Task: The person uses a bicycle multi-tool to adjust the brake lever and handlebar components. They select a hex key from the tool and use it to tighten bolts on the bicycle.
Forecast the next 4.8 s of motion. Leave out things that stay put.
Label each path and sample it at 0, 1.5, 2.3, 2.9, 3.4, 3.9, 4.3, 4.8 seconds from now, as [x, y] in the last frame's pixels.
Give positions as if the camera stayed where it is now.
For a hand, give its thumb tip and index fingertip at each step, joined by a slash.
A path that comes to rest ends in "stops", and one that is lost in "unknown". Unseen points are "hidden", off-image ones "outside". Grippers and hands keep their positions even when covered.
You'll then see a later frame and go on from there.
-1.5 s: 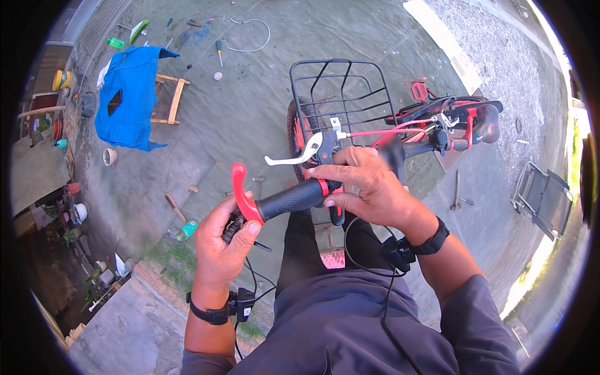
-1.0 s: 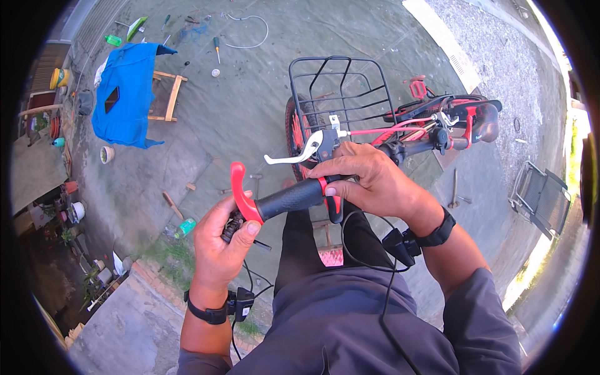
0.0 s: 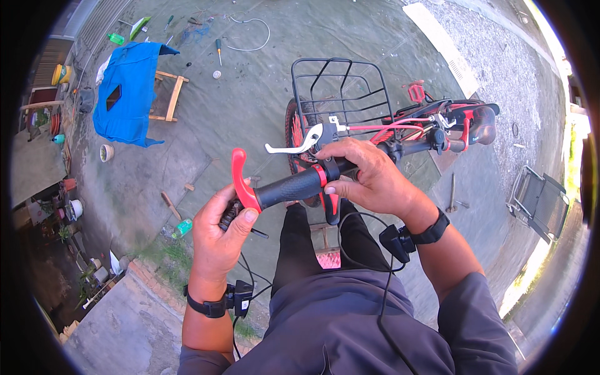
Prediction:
black folding bicycle multi-tool: [230, 216] [229, 213] [236, 225] [250, 243] [240, 222] [248, 201] stops
red and black bicycle with front basket: [384, 146] [388, 150] [362, 142] [342, 145] [307, 155] [292, 158] stops
left hand: [256, 209]/[245, 181] [252, 206]/[243, 180] [215, 196]/[236, 193] [241, 223]/[254, 213] [235, 211]/[252, 197] [244, 199]/[266, 185] stops
right hand: [329, 189]/[324, 156] [322, 194]/[316, 162] [309, 210]/[308, 171] [289, 188]/[295, 178] [298, 183]/[301, 179] [305, 193]/[310, 194] [299, 195]/[304, 193] [302, 201]/[302, 195]

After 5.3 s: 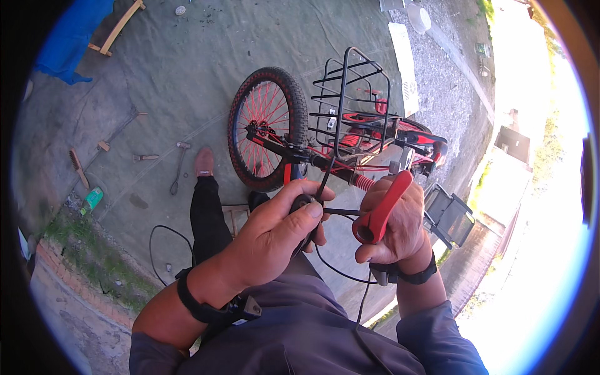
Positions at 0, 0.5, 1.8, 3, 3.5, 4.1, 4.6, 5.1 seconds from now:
black folding bicycle multi-tool: [305, 208] [308, 206] [311, 211] [315, 213] [320, 212] [249, 182] [245, 229] [255, 219]
red and black bicycle with front basket: [343, 157] [343, 156] [341, 155] hidden [344, 155] [348, 165] [337, 172] [324, 164]
left hand: [316, 201]/[328, 194] [317, 201]/[331, 190] [316, 200]/[334, 181] [304, 217]/[335, 178] [308, 207]/[328, 182] [258, 180]/[256, 156] [254, 240]/[244, 212] [273, 245]/[268, 209]
right hand: [344, 259]/[362, 225] [346, 248]/[361, 227] [351, 239]/[364, 229] unknown

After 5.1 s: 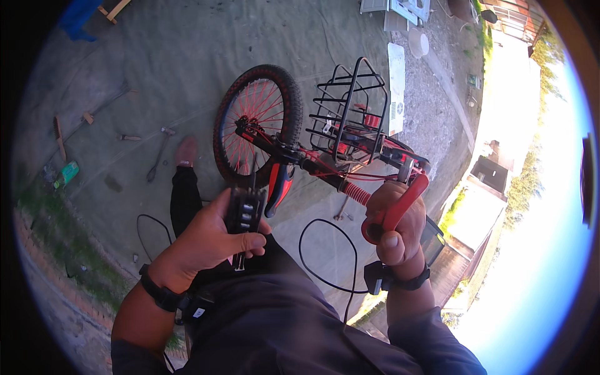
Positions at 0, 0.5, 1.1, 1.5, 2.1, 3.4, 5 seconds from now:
black folding bicycle multi-tool: [245, 213] [303, 211] [310, 213] [309, 207] [300, 200] [306, 201] [314, 210]
red and black bicycle with front basket: [332, 161] [336, 148] [341, 147] [342, 146] [343, 145] [344, 146] [352, 147]
left hand: [263, 242]/[259, 204] [295, 219]/[310, 188] [317, 239]/[329, 198] [317, 233]/[322, 192] [303, 237]/[316, 185] [300, 231]/[320, 176] [315, 200]/[326, 178]
right hand: [382, 231]/[370, 228] [384, 239]/[372, 235] [372, 257]/[371, 226] [373, 249]/[374, 232] [374, 249]/[374, 230] [371, 255]/[372, 225] [363, 255]/[367, 228]

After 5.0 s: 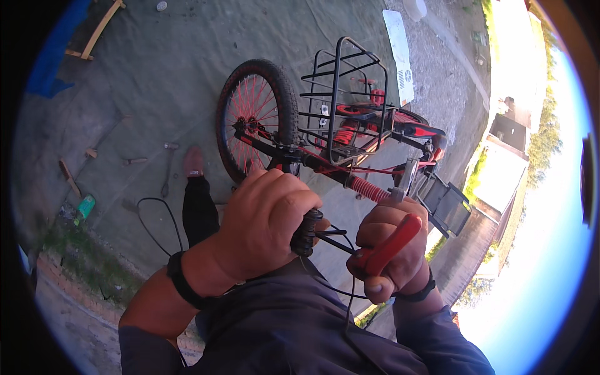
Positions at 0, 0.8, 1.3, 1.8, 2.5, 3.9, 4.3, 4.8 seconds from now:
black folding bicycle multi-tool: [306, 232] [304, 231] [297, 214] [252, 195] [245, 201] [234, 204] stops
left hand: [308, 218]/[313, 198] [303, 251]/[306, 212] [305, 235]/[299, 194] [231, 142]/[255, 161] [218, 168]/[250, 160] [206, 174]/[246, 173] stops
right hand: [354, 285]/[365, 247] [363, 284]/[369, 239] [364, 288]/[370, 238] [361, 278]/[368, 247] [365, 271]/[364, 248] [365, 267]/[366, 244] stops

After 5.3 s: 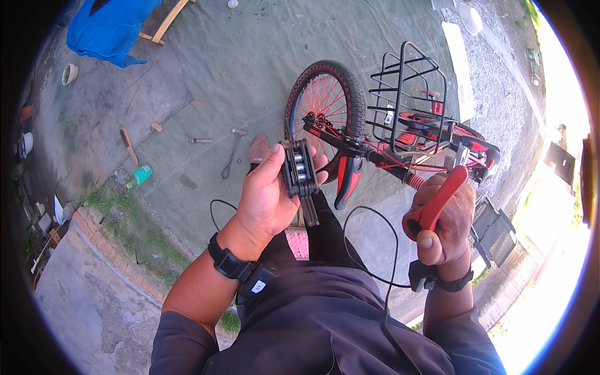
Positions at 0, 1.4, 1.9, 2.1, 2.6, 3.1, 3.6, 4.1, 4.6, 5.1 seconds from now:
black folding bicycle multi-tool: [299, 170] [354, 284] [427, 288] [449, 305] [460, 316] [459, 296] [463, 292] [467, 282] [479, 274] [485, 268]
red and black bicycle with front basket: [392, 155] [449, 162] [457, 172] stops
left hand: [275, 143]/[304, 147] [345, 272]/[363, 232] [433, 309]/[439, 261] [450, 328]/[459, 278] [452, 333]/[478, 290] [457, 311]/[467, 281] [462, 294]/[463, 277] [464, 291]/[459, 281] [458, 305]/[466, 289] [463, 281]/[466, 267]
right hand: [416, 230]/[417, 223] [411, 233]/[439, 190] [404, 296]/[452, 240] [429, 298]/[469, 288] [446, 305]/[487, 303] [452, 277]/[485, 258] [481, 289]/[485, 245] [489, 265]/[485, 236] [498, 257]/[488, 230] [495, 295]/[500, 213]

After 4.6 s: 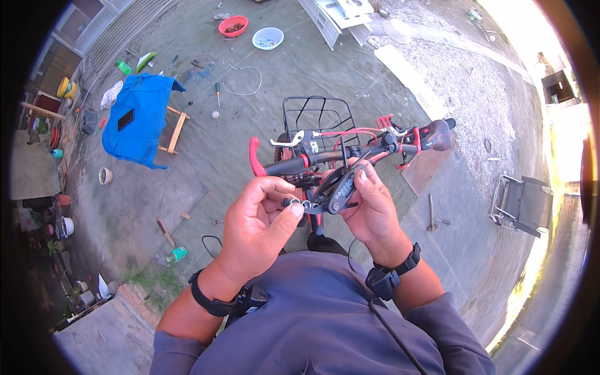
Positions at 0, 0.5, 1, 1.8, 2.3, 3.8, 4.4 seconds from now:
black folding bicycle multi-tool: [336, 191] [320, 180] [323, 184] [321, 189] [331, 199] [311, 204] [313, 198]
left hand: [296, 209]/[291, 193] [269, 183]/[278, 179] [272, 185]/[281, 184] [279, 196]/[283, 190] [314, 253]/[316, 238] [307, 224]/[299, 181] [302, 218]/[303, 196]
right hand: [361, 173]/[347, 164] [352, 196]/[339, 145] [348, 176]/[346, 164] [350, 174]/[341, 162] [356, 169]/[326, 154] [317, 199]/[305, 172] [319, 198]/[311, 168]

